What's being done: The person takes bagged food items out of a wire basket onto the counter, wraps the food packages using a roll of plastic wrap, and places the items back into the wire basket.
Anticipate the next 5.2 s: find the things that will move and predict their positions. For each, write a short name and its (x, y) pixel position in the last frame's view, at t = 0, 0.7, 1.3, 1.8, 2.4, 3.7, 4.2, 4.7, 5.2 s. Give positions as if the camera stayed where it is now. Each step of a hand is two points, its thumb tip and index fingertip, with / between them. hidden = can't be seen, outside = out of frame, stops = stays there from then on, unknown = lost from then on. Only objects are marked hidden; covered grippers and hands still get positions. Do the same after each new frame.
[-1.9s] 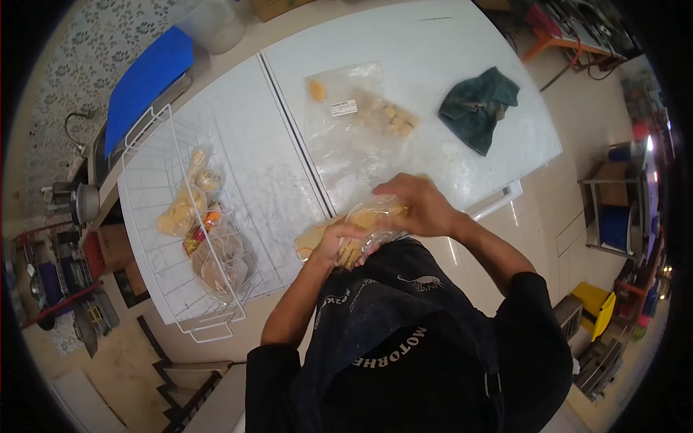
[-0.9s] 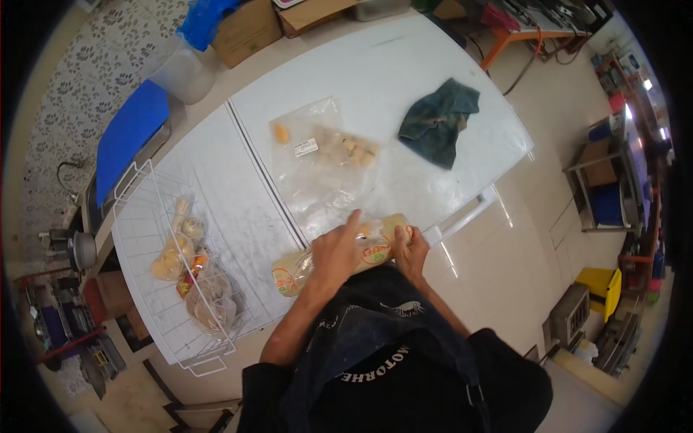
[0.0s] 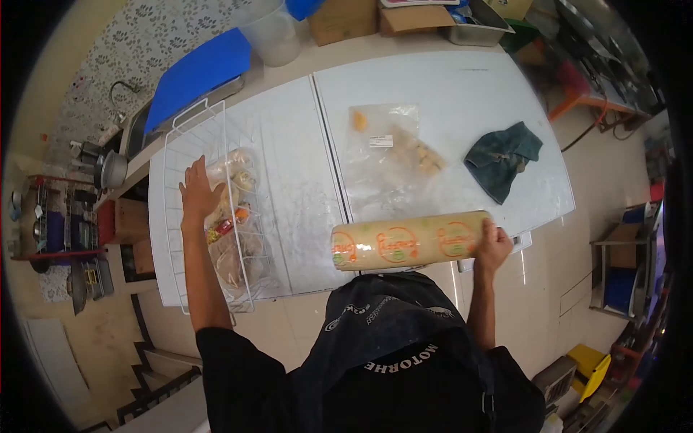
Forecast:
roll of plastic wrap: (412, 241) (383, 243) (369, 250) (369, 250) (392, 244) (394, 246) (384, 236) (393, 234) (394, 252)
clear bag with one orange food piece: (384, 146) (384, 146) (410, 203) (428, 195) (489, 168) (485, 202) (422, 230) (433, 236) (423, 244)
left hand: (219, 184)/(201, 163) (372, 263)/(370, 241) (357, 224)/(342, 202) (420, 250)/(412, 221) (348, 271)/(354, 246) (453, 282)/(451, 279) (449, 282)/(450, 278) (397, 228)/(398, 225) (350, 222)/(344, 222)
right hand: (486, 217)/(484, 237) (415, 198)/(411, 173) (440, 168)/(426, 151) (387, 249)/(392, 213) (466, 185)/(466, 179) (471, 209)/(465, 194) (433, 256)/(427, 229) (440, 251)/(434, 260) (435, 258)/(435, 275)

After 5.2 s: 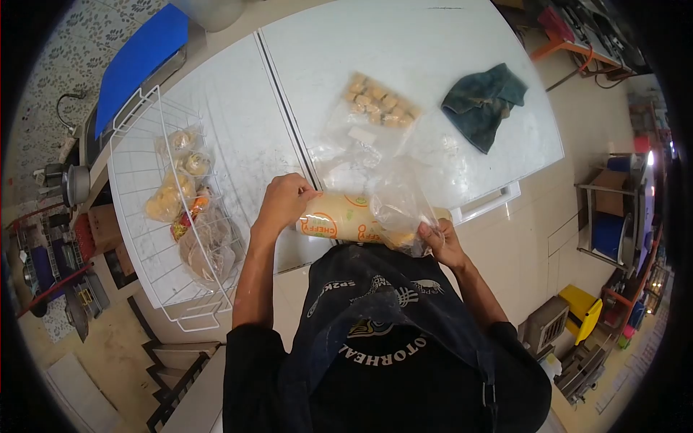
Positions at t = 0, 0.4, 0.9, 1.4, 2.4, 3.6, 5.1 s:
clear bag with one orange food piece: (403, 208) (404, 206) (401, 205) (386, 208) (356, 223) (354, 186) (170, 157)
left hand: (316, 194)/(310, 194) (311, 195)/(304, 194) (318, 204)/(312, 204) (367, 239)/(363, 186) (335, 217)/(324, 193) (357, 225)/(324, 177) (163, 152)/(147, 132)
right hand: (418, 226)/(420, 243) (418, 225)/(413, 239) (419, 223)/(411, 234) (407, 192)/(397, 179) (373, 238)/(357, 210) (360, 189)/(365, 187) (439, 184)/(452, 182)

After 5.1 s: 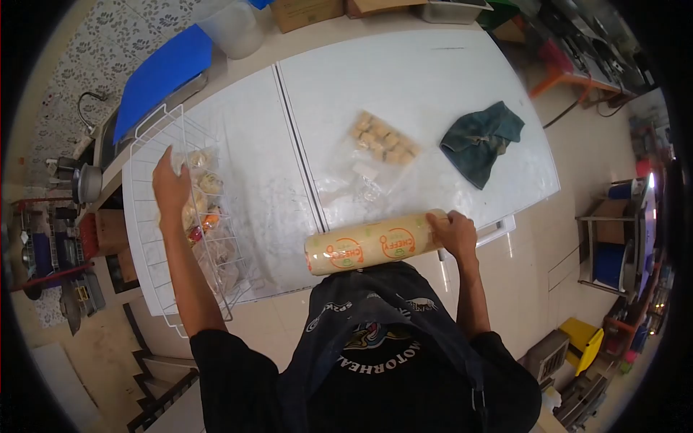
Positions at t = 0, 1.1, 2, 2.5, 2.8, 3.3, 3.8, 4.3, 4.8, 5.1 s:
roll of plastic wrap: (375, 241) (372, 249) (372, 249) (379, 241) (378, 240) (383, 249) (380, 243) (391, 239) (388, 245) (387, 247)
clear bag with one orange food piece: (186, 173) (176, 183) stops
clear bag of dark-banded food rolls: (383, 142) (339, 212) (357, 232) (415, 163) (459, 171) (447, 199) (405, 243) (409, 273) (403, 268) (411, 270)
left hand: (183, 167)/(170, 146) (329, 190)/(341, 192) (362, 248)/(354, 230) (377, 241)/(375, 213) (423, 233)/(427, 211) (442, 280)/(440, 274) (451, 290)/(454, 283) (360, 235)/(377, 216) (342, 223)/(342, 217) (329, 227)/(326, 227)
right hand: (434, 217)/(447, 215) (330, 230)/(338, 199) (359, 252)/(347, 213) (418, 173)/(433, 157) (454, 183)/(473, 172) (446, 211)/(465, 194) (411, 251)/(410, 222) (413, 292)/(410, 258) (410, 279)/(421, 264) (412, 274)/(423, 274)

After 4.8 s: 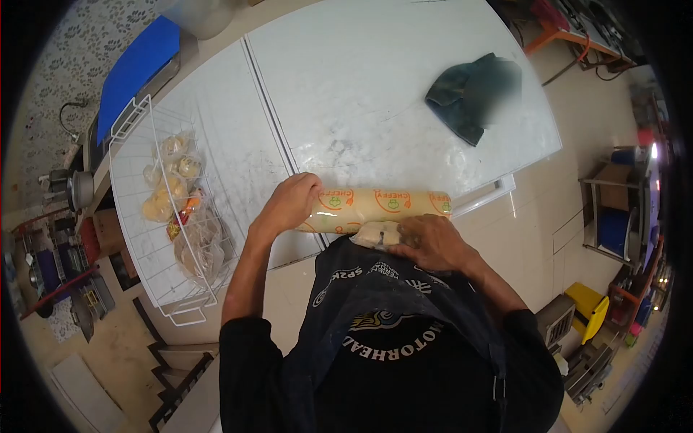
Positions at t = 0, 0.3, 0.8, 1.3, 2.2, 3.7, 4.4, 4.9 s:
roll of plastic wrap: (372, 211) (372, 214) (348, 212) stops
clear bag of dark-banded food rolls: (388, 237) (397, 239) (399, 240) (408, 231) (386, 234) (355, 204) (359, 199) (361, 192)
left hand: (318, 192)/(318, 185) (304, 197)/(302, 198) (321, 233)/(322, 218) (343, 256)/(342, 245) (349, 220)/(350, 220) (315, 192)/(335, 196) (347, 213)/(332, 185) (348, 201)/(311, 168)
right hand: (394, 250)/(407, 232) (397, 244)/(411, 243) (398, 240)/(408, 239) (405, 224)/(404, 235) (369, 216)/(382, 201) (376, 216)/(370, 181) (381, 228)/(369, 161) (367, 207)/(374, 178)

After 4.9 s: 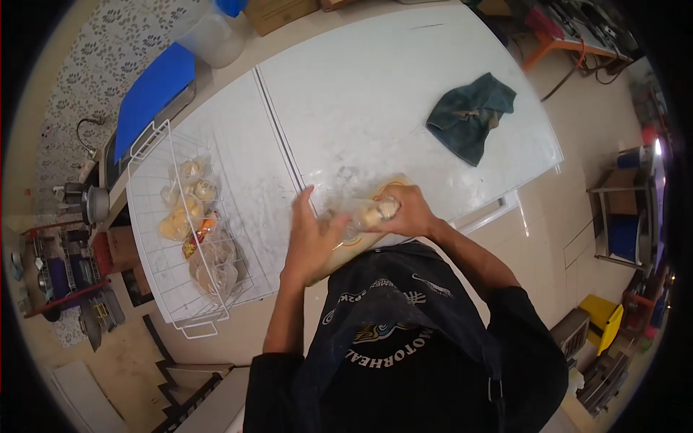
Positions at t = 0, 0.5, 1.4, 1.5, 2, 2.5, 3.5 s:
roll of plastic wrap: (355, 233) (355, 239) (392, 215) (390, 188) (352, 161) (278, 232) (278, 232)
clear bag of dark-banded food rolls: (366, 213) (373, 194) (56, 263) (79, 234) (159, 208) (181, 218) (226, 334)
white wire basket: (189, 225) (189, 225) (189, 225) (189, 225) (189, 225) (236, 213) (312, 297)
left hand: (353, 221)/(319, 192) (377, 217)/(365, 188) (67, 257)/(52, 272) (92, 234)/(68, 234) (149, 268)/(133, 260) (239, 312)/(221, 298) (200, 299)/(211, 291)
right hand: (372, 227)/(379, 201) (406, 213)/(424, 201) (477, 203)/(487, 204) (468, 192)/(479, 197) (413, 156)/(452, 151) (270, 209)/(268, 192) (335, 355)/(360, 367)

